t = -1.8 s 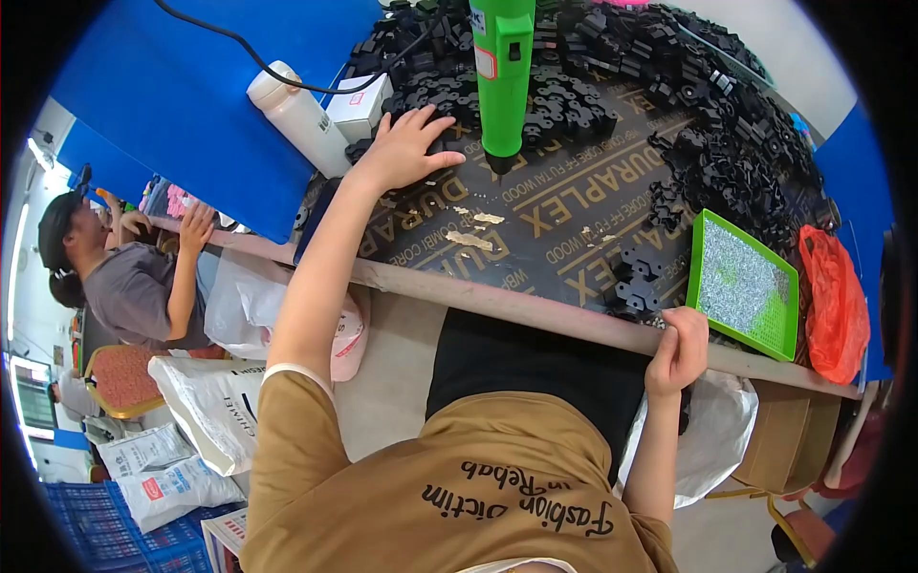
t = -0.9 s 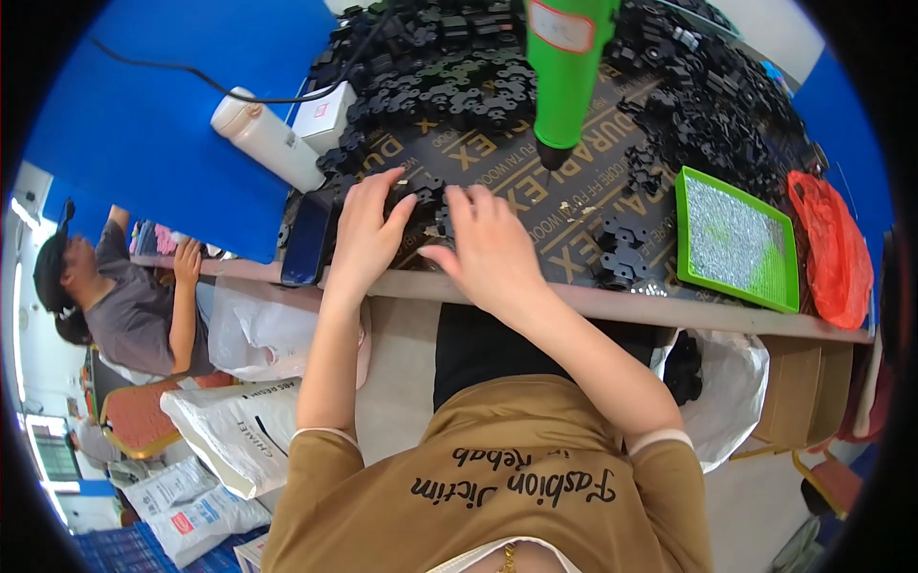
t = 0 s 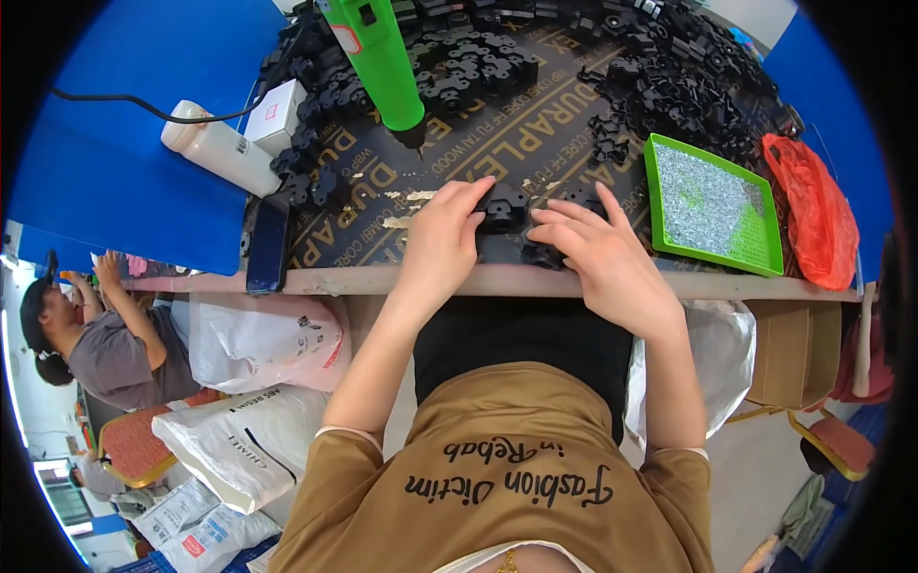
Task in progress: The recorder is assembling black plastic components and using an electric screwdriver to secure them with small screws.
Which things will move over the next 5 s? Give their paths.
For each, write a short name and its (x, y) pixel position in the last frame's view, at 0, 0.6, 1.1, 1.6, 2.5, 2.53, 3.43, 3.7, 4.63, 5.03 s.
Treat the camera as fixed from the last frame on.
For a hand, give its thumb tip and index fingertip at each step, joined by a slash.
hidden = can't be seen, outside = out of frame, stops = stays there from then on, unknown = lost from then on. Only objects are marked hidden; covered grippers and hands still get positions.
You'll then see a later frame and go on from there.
black plastic component pair: (502, 211) (558, 223) (569, 227) (552, 221) stops
black plastic component pair: hidden hidden hidden (289, 176) (366, 223) (363, 222) (495, 227) stops
left hand: (477, 215)/(493, 180) (539, 221)/(544, 178) (572, 257)/(564, 186) (538, 249)/(526, 199) (342, 231)/(352, 178) (345, 234)/(358, 182) (498, 265)/(485, 229) (496, 267)/(485, 223) (421, 190)/(419, 182) (328, 152)/(308, 128)
right hand: (581, 256)/(547, 235) (619, 224)/(610, 187) (604, 210)/(595, 190) (614, 218)/(612, 184) (412, 230)/(404, 188) (413, 229)/(404, 189) (527, 202)/(490, 182) (548, 201)/(522, 177) (579, 260)/(588, 209) (605, 261)/(606, 231)

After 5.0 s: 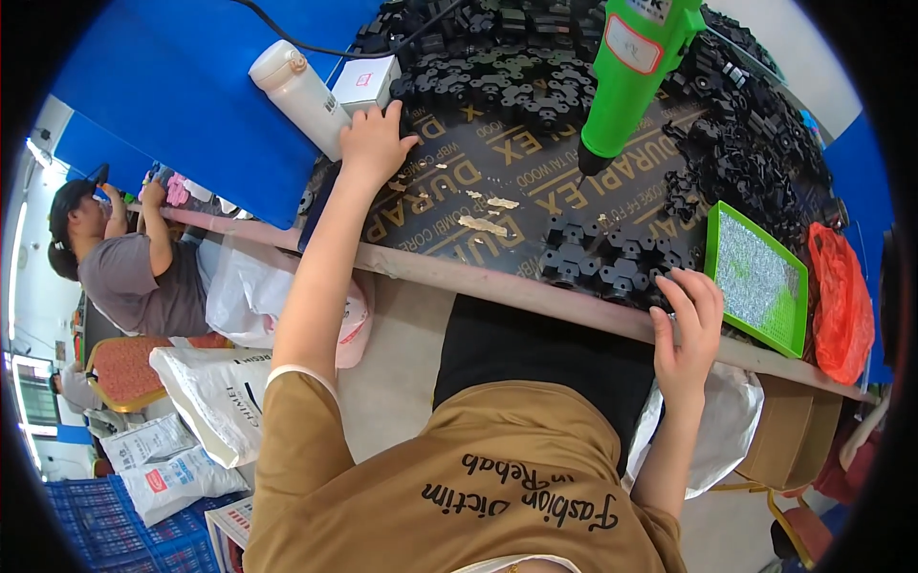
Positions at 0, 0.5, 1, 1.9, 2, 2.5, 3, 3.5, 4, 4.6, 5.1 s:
black plastic component: (370, 136) (444, 199) (430, 213) (511, 250) stops
black plastic component: (400, 122) (456, 183) (448, 190) (512, 216) (513, 215) (522, 219) (514, 216) (494, 191) (499, 194) (596, 361) (572, 362)
small black plastic cover: hidden hidden hidden hidden hidden hidden hidden hidden (674, 188) (652, 345) (604, 386)
left hand: (409, 136)/(394, 107) (454, 205)/(450, 167) (433, 237)/(428, 188) (508, 276)/(500, 233) (508, 277)/(500, 232) (485, 226)/(493, 217) (517, 197)/(514, 196) (488, 184)/(496, 173) (455, 175)/(499, 166) (555, 336)/(613, 326) (542, 348)/(591, 330)
right hand: (655, 309)/(664, 282) (596, 297)/(590, 273) (459, 177)/(447, 168) (540, 203)/(525, 199) (542, 204)/(524, 199) (768, 327)/(764, 310) (743, 349)/(741, 336) (737, 322)/(736, 310) (679, 215)/(671, 196) (655, 355)/(670, 344) (608, 399)/(610, 364)

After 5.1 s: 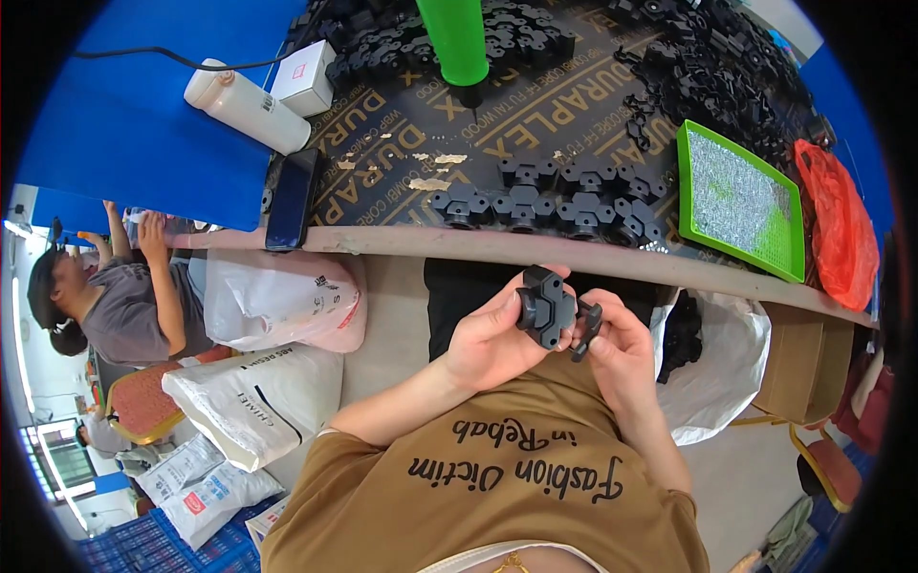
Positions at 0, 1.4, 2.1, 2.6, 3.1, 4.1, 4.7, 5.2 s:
black plastic component: (545, 307) (542, 347) (427, 141) (480, 161) (466, 170) stops
small black plastic cover: (587, 328) (562, 340) hidden hidden hidden hidden hidden hidden
left hand: (506, 296)/(560, 270) (552, 382)/(552, 280) (438, 149)/(445, 114) (482, 154)/(493, 133) (710, 231)/(709, 225) (723, 200)/(724, 199) (619, 153)/(640, 143) (616, 155)/(649, 130)
right hand: (592, 342)/(591, 304) (550, 370)/(553, 302) (569, 334)/(567, 304) (584, 321)/(579, 307) (732, 207)/(730, 195) (735, 198)/(734, 194) (678, 177)/(684, 154) (669, 193)/(658, 158)

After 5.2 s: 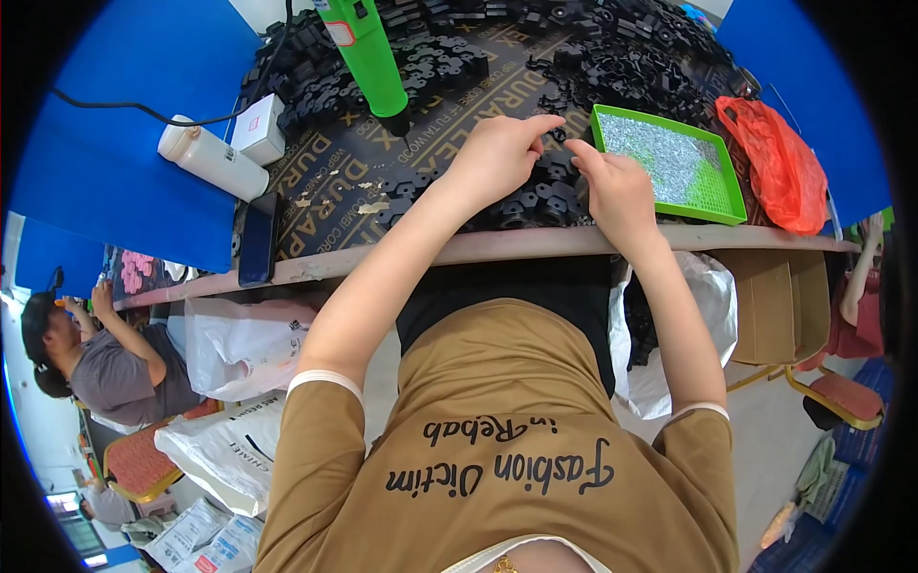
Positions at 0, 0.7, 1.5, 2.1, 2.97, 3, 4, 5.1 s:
left hand: (535, 152)/(561, 123) (622, 156)/(624, 149) (540, 166)/(540, 161) (540, 193)/(538, 186) (587, 160)/(575, 145) (597, 156)/(588, 143) (623, 162)/(623, 153) (474, 203)/(474, 201)
right hand: (591, 174)/(572, 144) (641, 173)/(639, 161) (641, 186)/(635, 180) (592, 202)/(588, 187) (654, 163)/(651, 146) (651, 168)/(649, 152) (648, 162)/(650, 159) (544, 190)/(540, 178)

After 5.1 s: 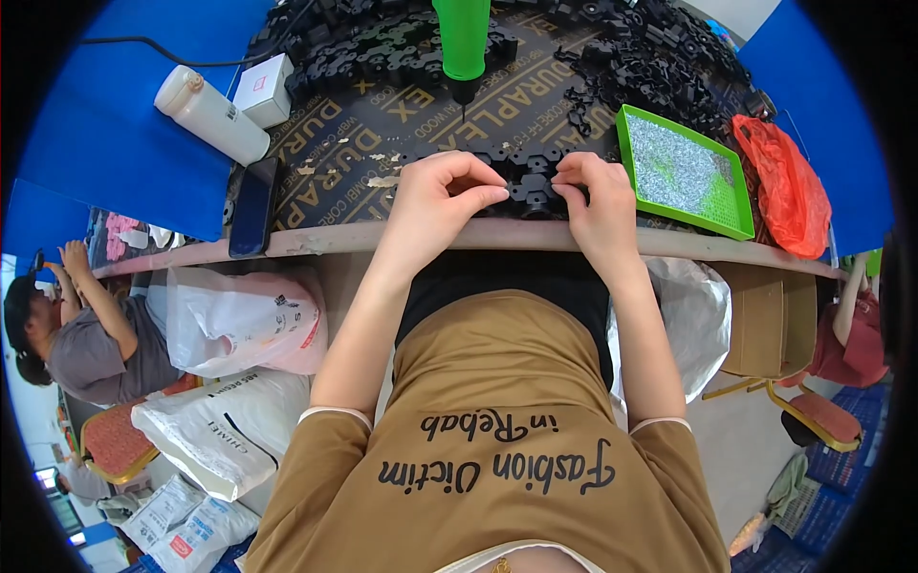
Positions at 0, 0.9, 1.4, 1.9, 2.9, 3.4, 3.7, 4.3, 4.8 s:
left hand: (498, 187)/(497, 185) (504, 180)/(504, 178) (511, 201)/(513, 189) (636, 165)/(631, 162) (522, 136)/(525, 133) (502, 141)/(520, 122) (505, 146)/(528, 120) (515, 165)/(537, 141) (597, 147)/(596, 142)
right hand: (567, 182)/(566, 170) (567, 188)/(562, 169) (566, 187)/(563, 172) (661, 188)/(668, 178) (664, 168)/(663, 164) (575, 145)/(571, 131) (567, 145)/(562, 121) (561, 145)/(549, 109) (652, 161)/(654, 135)

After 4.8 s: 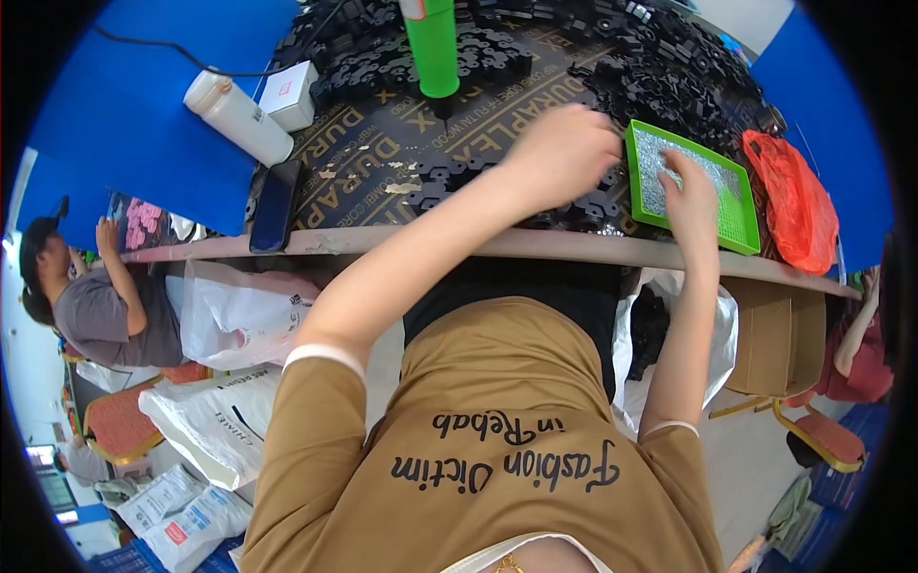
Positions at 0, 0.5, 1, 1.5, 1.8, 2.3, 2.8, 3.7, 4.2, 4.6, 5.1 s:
left hand: (603, 161)/(603, 156) (660, 197)/(657, 192) (646, 179)/(657, 179) (456, 197)/(467, 165) (429, 191)/(426, 168) (434, 197)/(426, 176) (449, 211)/(443, 182) (462, 194)/(464, 179) (665, 201)/(662, 194) (656, 189)/(652, 186) (453, 193)/(450, 189)
right hand: (659, 176)/(660, 150) (670, 195)/(673, 189) (673, 194)/(675, 183) (645, 172)/(652, 159) (535, 154)/(530, 136) (519, 167)/(502, 140) (488, 204)/(491, 201) (616, 149)/(614, 139) (675, 192)/(674, 186) (671, 190)/(675, 188) (666, 180)/(668, 180)

